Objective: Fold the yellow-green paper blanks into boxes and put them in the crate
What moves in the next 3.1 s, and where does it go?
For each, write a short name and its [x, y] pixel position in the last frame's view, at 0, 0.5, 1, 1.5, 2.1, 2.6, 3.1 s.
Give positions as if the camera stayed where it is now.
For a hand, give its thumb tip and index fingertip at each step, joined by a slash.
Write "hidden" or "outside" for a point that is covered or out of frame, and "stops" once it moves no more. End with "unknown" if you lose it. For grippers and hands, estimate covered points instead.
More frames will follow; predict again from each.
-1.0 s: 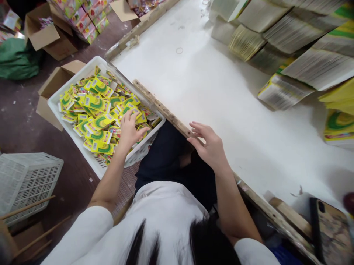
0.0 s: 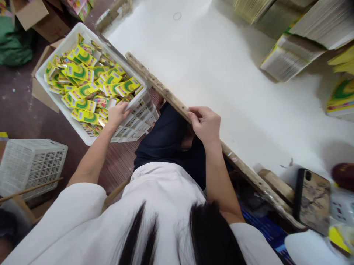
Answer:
white plastic crate full of folded boxes: [91, 84] [87, 83] [87, 100] [92, 120] [92, 117] [89, 118] [89, 116]
left hand: [131, 110]/[128, 106] [114, 121]/[111, 124] [112, 144]/[112, 147] [118, 159]/[118, 159] [69, 149]/[71, 152] [68, 147]/[67, 150] [68, 146]/[67, 149]
right hand: [190, 113]/[187, 111] [188, 113]/[187, 110] [142, 126]/[136, 114] [131, 122]/[132, 111] [133, 120]/[132, 113] [130, 117]/[128, 112] [129, 115]/[127, 110]

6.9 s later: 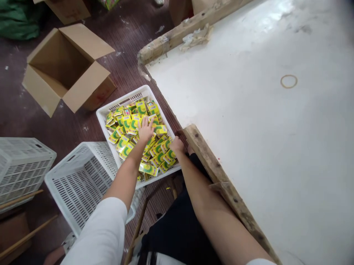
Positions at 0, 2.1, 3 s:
white plastic crate full of folded boxes: [139, 137] [136, 144] [142, 152]
empty white plastic crate: [88, 188] hidden [46, 254]

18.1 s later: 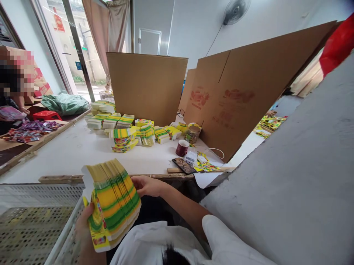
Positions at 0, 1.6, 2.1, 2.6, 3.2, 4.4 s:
stack of yellow-green paper blanks: [111, 202] [112, 194] [115, 190] [115, 180] [122, 167] [127, 173]
thin rubber band: hidden hidden [130, 197] [128, 187] hidden hidden
left hand: [92, 202]/[92, 190] [96, 186]/[112, 184] [98, 182]/[111, 174] [101, 176]/[108, 164] [111, 161]/[118, 160] [122, 168]/[129, 168]

